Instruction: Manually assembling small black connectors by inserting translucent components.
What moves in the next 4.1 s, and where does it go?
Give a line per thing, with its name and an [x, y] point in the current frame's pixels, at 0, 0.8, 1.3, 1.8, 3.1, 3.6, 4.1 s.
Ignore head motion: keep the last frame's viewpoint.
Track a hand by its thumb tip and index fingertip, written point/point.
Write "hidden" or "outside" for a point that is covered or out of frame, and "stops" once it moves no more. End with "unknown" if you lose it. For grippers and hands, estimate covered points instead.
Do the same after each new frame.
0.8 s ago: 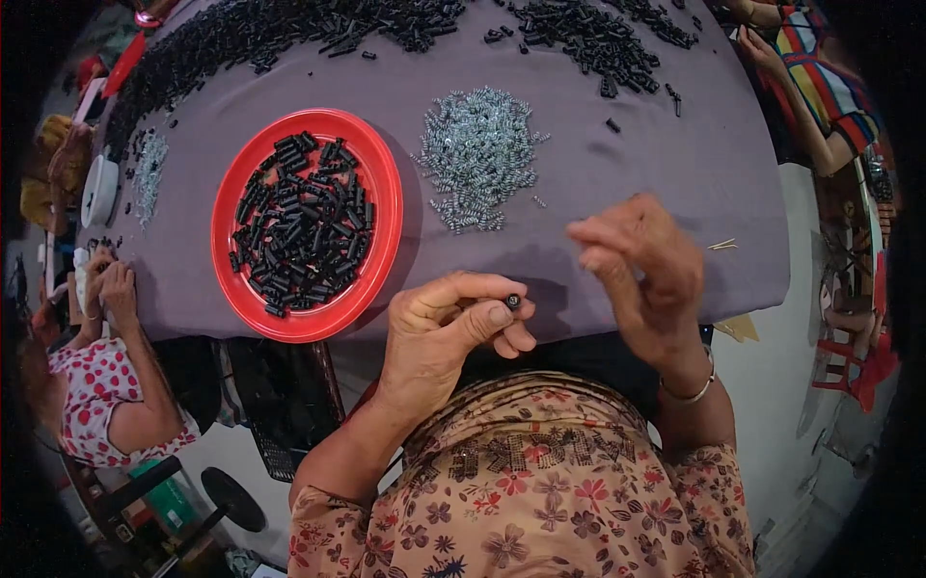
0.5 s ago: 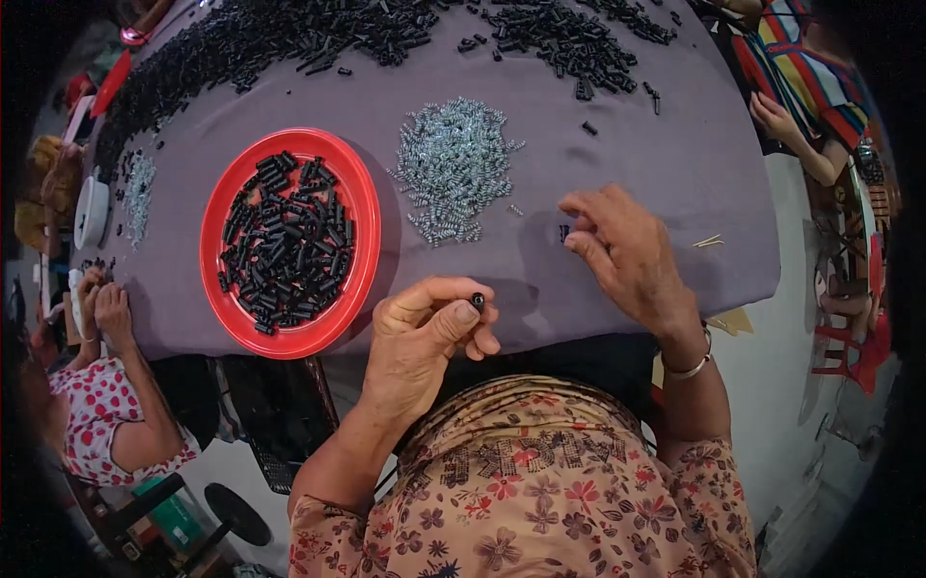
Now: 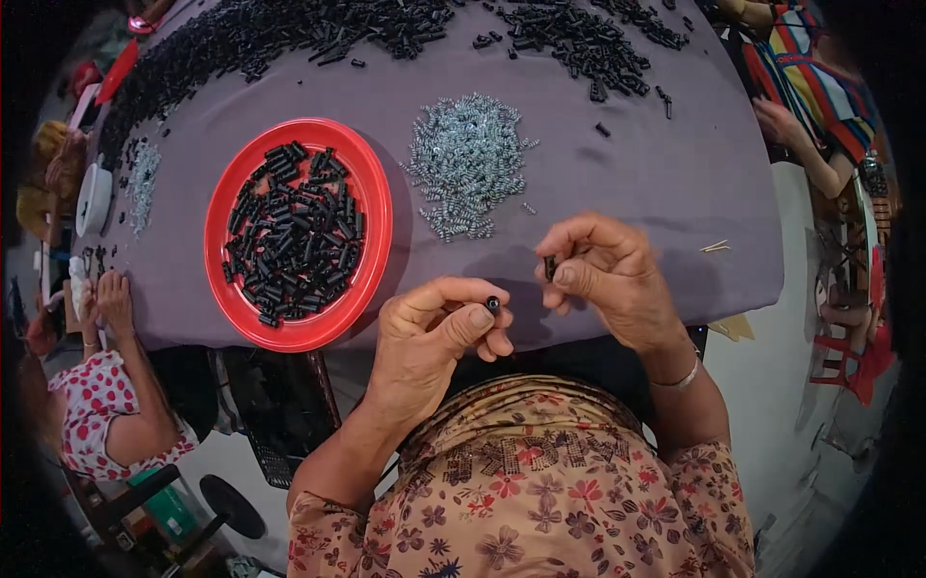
black cylindrical connector housing: [492, 305] [503, 313] [513, 319] [514, 324] stops
small black connector insert: [550, 269] [540, 292] [521, 307] [517, 315] [522, 315] stops
left hand: [483, 310]/[497, 294] [493, 319]/[506, 299] [498, 327]/[512, 303] [499, 329]/[512, 315] [493, 326]/[510, 315] [498, 328]/[511, 315] [504, 332]/[511, 319]
right hand: [557, 267]/[546, 249] [544, 299]/[530, 275] [527, 304]/[515, 288] [524, 312]/[517, 298] [529, 313]/[522, 295] [537, 308]/[528, 300] [540, 313]/[532, 303]

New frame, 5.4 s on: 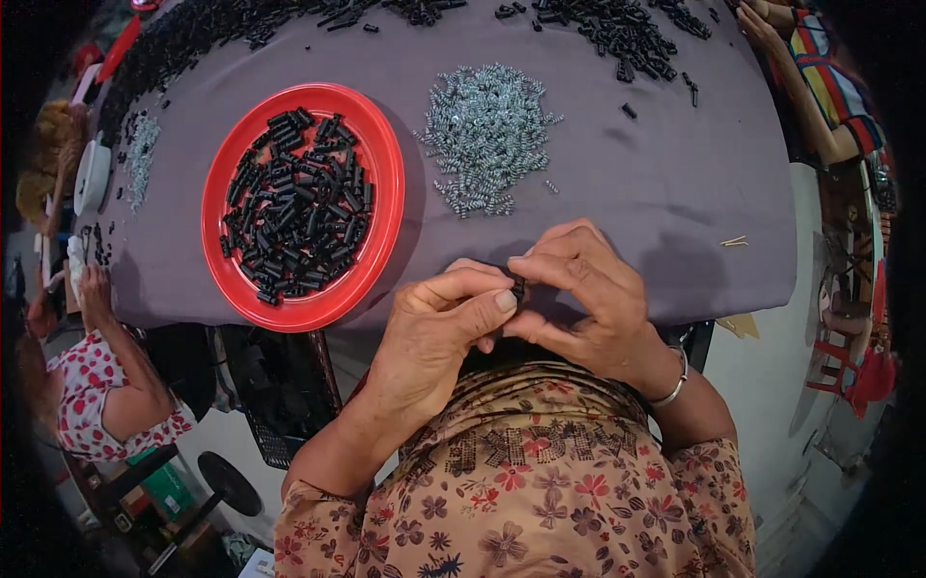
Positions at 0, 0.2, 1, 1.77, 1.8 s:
black cylindrical connector housing: [518, 296] [520, 300] [522, 312] stops
small black connector insert: [518, 283] [521, 287] [523, 299] [521, 305] [522, 307]
left hand: [505, 298]/[516, 290] [505, 302]/[516, 294] [512, 308]/[519, 308] [508, 309]/[511, 315] [508, 309]/[512, 315]
right hand: [515, 323]/[520, 268] [516, 313]/[525, 264] [525, 315]/[528, 269] [525, 315]/[532, 285] [525, 316]/[532, 287]

